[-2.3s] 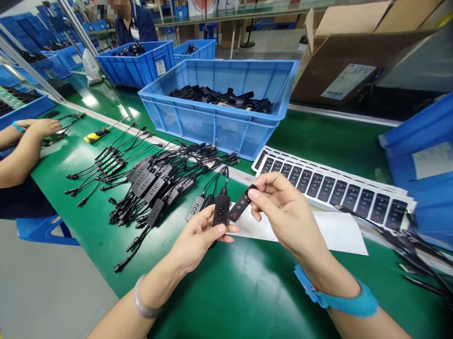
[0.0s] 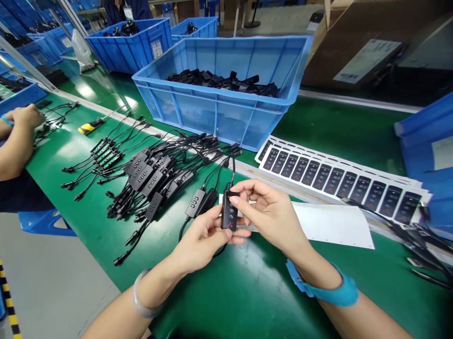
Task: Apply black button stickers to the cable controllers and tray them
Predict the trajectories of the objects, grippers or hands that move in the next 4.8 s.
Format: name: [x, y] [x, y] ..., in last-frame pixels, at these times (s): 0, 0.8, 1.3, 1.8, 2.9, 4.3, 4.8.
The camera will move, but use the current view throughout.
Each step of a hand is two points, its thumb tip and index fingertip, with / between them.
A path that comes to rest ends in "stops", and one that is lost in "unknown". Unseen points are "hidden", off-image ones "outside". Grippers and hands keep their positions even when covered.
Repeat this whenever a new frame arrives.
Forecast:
black cable controller: [229, 210] [230, 209] [228, 207] outside hidden hidden hidden
black cable controller: [209, 201] [209, 201] [209, 201] [209, 201] [208, 197] [239, 220] [239, 219]
black button sticker: [227, 209] [227, 209] [227, 209] [227, 209] [230, 213] [240, 221] [241, 219]
white backing sheet: [311, 223] [311, 223] [311, 223] [311, 223] [313, 239] [320, 245] [320, 245]
left hand: [243, 230]/[243, 203] [245, 226]/[243, 223] [234, 211]/[236, 219] [229, 226]/[234, 212] [223, 223]/[215, 203] [251, 243]/[243, 207] [248, 252]/[243, 208]
right hand: [230, 198]/[232, 195] [221, 205]/[220, 193] [224, 202]/[219, 183] outside [237, 201]/[243, 207] [241, 205]/[248, 203] [244, 202]/[251, 201]

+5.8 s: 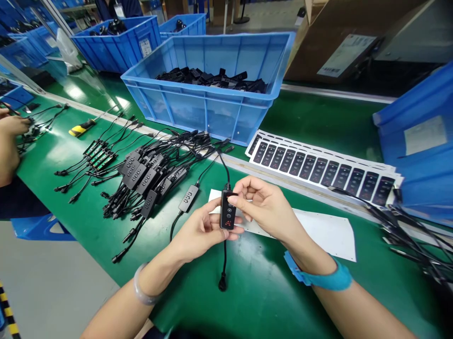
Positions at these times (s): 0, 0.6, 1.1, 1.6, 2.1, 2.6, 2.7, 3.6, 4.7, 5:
black cable controller: [227, 210] [227, 209] [227, 209] [224, 209] [231, 205] outside hidden hidden hidden hidden
white backing sheet: [303, 228] [303, 228] [303, 228] [303, 228] [303, 228] [271, 225] [273, 228] hidden hidden hidden
white sheet of black stickers: hidden hidden hidden hidden hidden hidden hidden hidden [309, 280] [296, 303]
left hand: [238, 232]/[235, 198] [237, 228]/[235, 199] [239, 229]/[237, 200] [236, 216]/[237, 214] [234, 215]/[233, 207] [228, 223]/[233, 209] [226, 223]/[233, 210] [226, 220]/[237, 204] [210, 245]/[207, 250] [203, 266]/[201, 264]
right hand: [228, 197]/[236, 196] [226, 196]/[232, 194] [222, 205]/[228, 180] [230, 187]/[218, 186] [235, 195]/[229, 178] outside outside/[450, 258] unknown

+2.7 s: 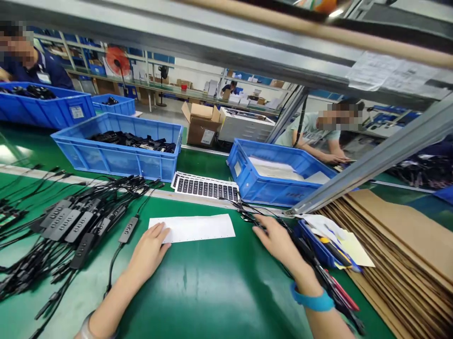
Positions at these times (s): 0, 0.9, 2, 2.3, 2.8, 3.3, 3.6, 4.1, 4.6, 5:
white sheet of black stickers: hidden hidden [212, 249] [212, 271] [209, 275] [204, 260] [206, 258] [202, 255] [200, 260] [198, 258]
left hand: [167, 241]/[171, 230] [165, 236]/[170, 220] [154, 260]/[152, 269] [151, 288]/[149, 290] [149, 282]/[152, 288] [161, 276]/[163, 274] [180, 271]/[176, 271] [180, 268]/[178, 266] [188, 269]/[184, 272] [193, 271]/[187, 267]

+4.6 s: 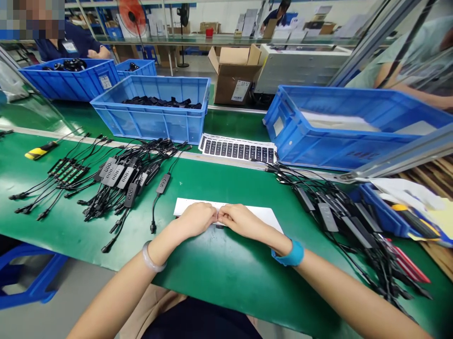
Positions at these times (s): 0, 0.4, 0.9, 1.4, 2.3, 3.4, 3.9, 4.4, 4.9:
black button sticker: hidden hidden hidden hidden hidden hidden hidden [259, 196] [248, 161]
black button sticker: hidden hidden hidden hidden hidden hidden hidden [250, 197] [243, 174]
white sheet of black stickers: [228, 212] [226, 211] [221, 210] [218, 210] [222, 210] [226, 203] [223, 199] [212, 206] [220, 175]
left hand: [216, 218]/[212, 220] [222, 220]/[216, 217] [232, 223]/[226, 217] [238, 218]/[229, 217] [231, 216]/[224, 215] [189, 205]/[190, 206] [180, 204]/[181, 196] [168, 211]/[160, 200] [163, 191]/[160, 179]
right hand: [221, 217]/[223, 225] [227, 217]/[228, 224] [235, 217]/[238, 224] [248, 214]/[249, 221] [260, 205]/[262, 209] [257, 204]/[263, 211] [262, 192]/[264, 199] [262, 181]/[263, 183] [257, 153]/[259, 154]

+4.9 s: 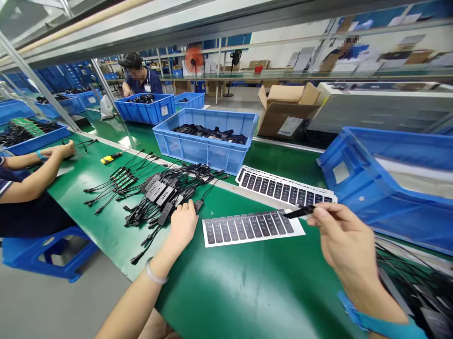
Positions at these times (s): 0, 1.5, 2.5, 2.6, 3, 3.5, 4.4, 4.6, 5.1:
black cable controller: [196, 207] [234, 214] [233, 215] [233, 215] [233, 216] [236, 216] [426, 282] outside hidden
black button sticker: [299, 213] [236, 211] [235, 212] [235, 213] [233, 214] [236, 215] hidden hidden hidden
white sheet of black stickers: [251, 227] [251, 227] [251, 227] [251, 227] [251, 227] [251, 227] [241, 216] [234, 212] [244, 214]
left hand: [195, 216]/[193, 203] [242, 224]/[237, 207] [242, 221]/[237, 206] [242, 222]/[238, 206] [242, 221]/[237, 208] [245, 218]/[243, 227] [245, 252]/[252, 237] [237, 242]/[243, 228] [241, 248]/[244, 227]
right hand: [314, 208]/[316, 208] [233, 204]/[236, 202] [233, 205]/[235, 201] [233, 207]/[235, 202] [233, 207]/[244, 191] [237, 201]/[233, 209] unknown

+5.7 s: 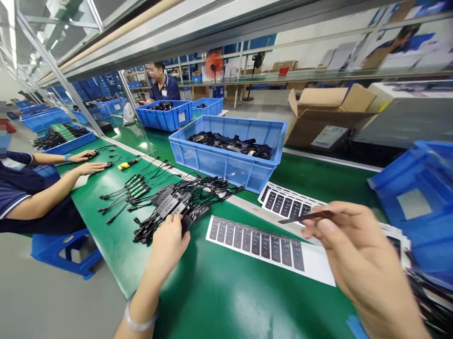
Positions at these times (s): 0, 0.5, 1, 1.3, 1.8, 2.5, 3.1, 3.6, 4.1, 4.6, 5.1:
black cable controller: [184, 224] [250, 241] [248, 243] [249, 244] [249, 243] [249, 243] [248, 244] [251, 242] [246, 248] [383, 272] hidden
black button sticker: [306, 218] [263, 235] [250, 240] [250, 240] [250, 239] [250, 240] [250, 242] [251, 240] [247, 245] [388, 273] hidden
left hand: [183, 230]/[182, 224] [266, 261]/[256, 237] [263, 263]/[252, 231] [262, 262]/[252, 231] [262, 262]/[251, 231] [261, 263]/[252, 231] [260, 262]/[251, 231] [266, 266]/[263, 253] [254, 245]/[258, 254] [259, 270]/[259, 249] [245, 267]/[253, 253]
right hand: [318, 219]/[321, 212] [259, 225]/[261, 223] [249, 234]/[249, 229] [249, 235]/[248, 230] [250, 234]/[250, 229] [249, 234]/[249, 229] [248, 236]/[247, 230] [240, 251]/[245, 224] [251, 230]/[241, 225] [377, 251]/[361, 225] [327, 258]/[318, 251]

